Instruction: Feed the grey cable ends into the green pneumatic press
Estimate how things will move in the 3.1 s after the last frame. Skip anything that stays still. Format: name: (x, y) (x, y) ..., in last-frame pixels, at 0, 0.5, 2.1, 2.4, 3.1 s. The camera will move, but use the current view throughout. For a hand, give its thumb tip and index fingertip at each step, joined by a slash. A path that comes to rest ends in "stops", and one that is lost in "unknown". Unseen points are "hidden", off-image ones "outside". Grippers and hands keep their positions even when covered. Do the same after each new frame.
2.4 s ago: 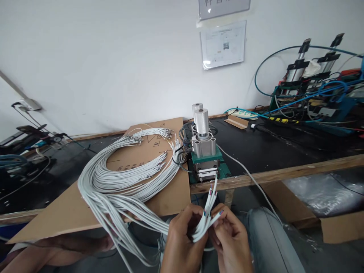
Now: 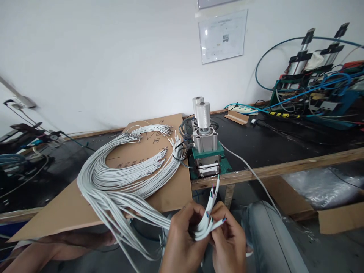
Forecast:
left hand: (211, 223)/(208, 227) (205, 240)/(211, 230) unknown
right hand: (209, 215)/(212, 232) (217, 198)/(222, 212) (223, 192)/(213, 182) (222, 188)/(213, 176) (220, 184)/(210, 174)

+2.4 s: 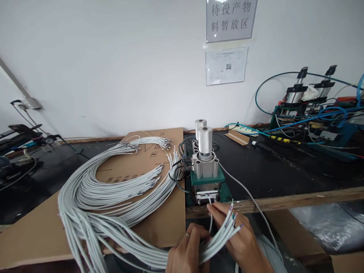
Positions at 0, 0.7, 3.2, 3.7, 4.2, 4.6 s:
bundle of grey cables: hidden (131, 240) hidden (126, 241) (125, 240) (126, 247)
right hand: (222, 221)/(212, 207) (220, 215)/(208, 202) (238, 267)/(223, 243) (228, 263)/(218, 263) (242, 234)/(233, 244) (232, 250)/(230, 270)

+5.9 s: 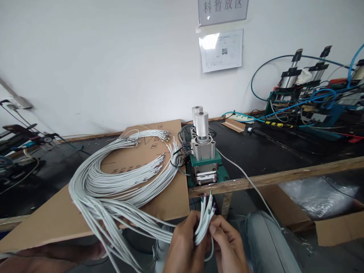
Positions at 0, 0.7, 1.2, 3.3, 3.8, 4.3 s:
left hand: (206, 228)/(207, 241) (205, 234)/(209, 235) (203, 235)/(205, 237) (197, 220)/(210, 201) (195, 224)/(210, 198) (195, 225)/(209, 197)
right hand: (211, 223)/(208, 242) (208, 226)/(209, 239) (207, 225)/(208, 241) (219, 195)/(208, 185) (217, 190)/(205, 182) (214, 188)/(204, 182)

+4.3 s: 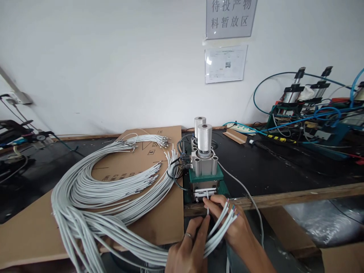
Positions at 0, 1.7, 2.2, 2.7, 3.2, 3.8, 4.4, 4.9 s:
bundle of grey cables: (126, 239) (120, 246) (120, 248) (120, 249) (119, 246) (121, 245) (119, 248) (117, 246)
left hand: (189, 252)/(207, 218) outside/(212, 272) unknown
right hand: (214, 209)/(202, 200) (229, 255)/(215, 246) (231, 240)/(221, 256) (220, 271)/outside (208, 253)/(202, 270) (202, 255)/(204, 272) (206, 255)/outside (207, 252)/outside

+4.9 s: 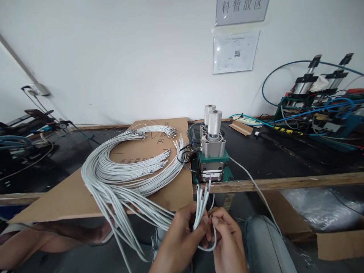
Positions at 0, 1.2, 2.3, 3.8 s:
left hand: (212, 216)/(208, 228) (208, 227)/(207, 227) (212, 212)/(208, 225) (206, 211)/(204, 220)
right hand: (213, 216)/(211, 231) (209, 217)/(206, 232) (210, 217)/(205, 232) (209, 215)/(201, 232)

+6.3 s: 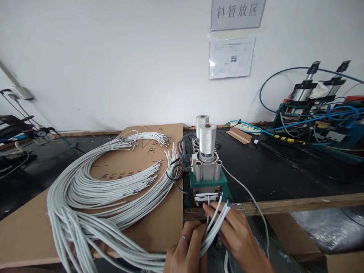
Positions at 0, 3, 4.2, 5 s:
bundle of grey cables: (121, 244) (112, 270) (110, 258) (115, 261)
left hand: (190, 244)/(206, 227) outside (193, 262)/(192, 265) outside
right hand: (222, 218)/(204, 207) outside outside outside

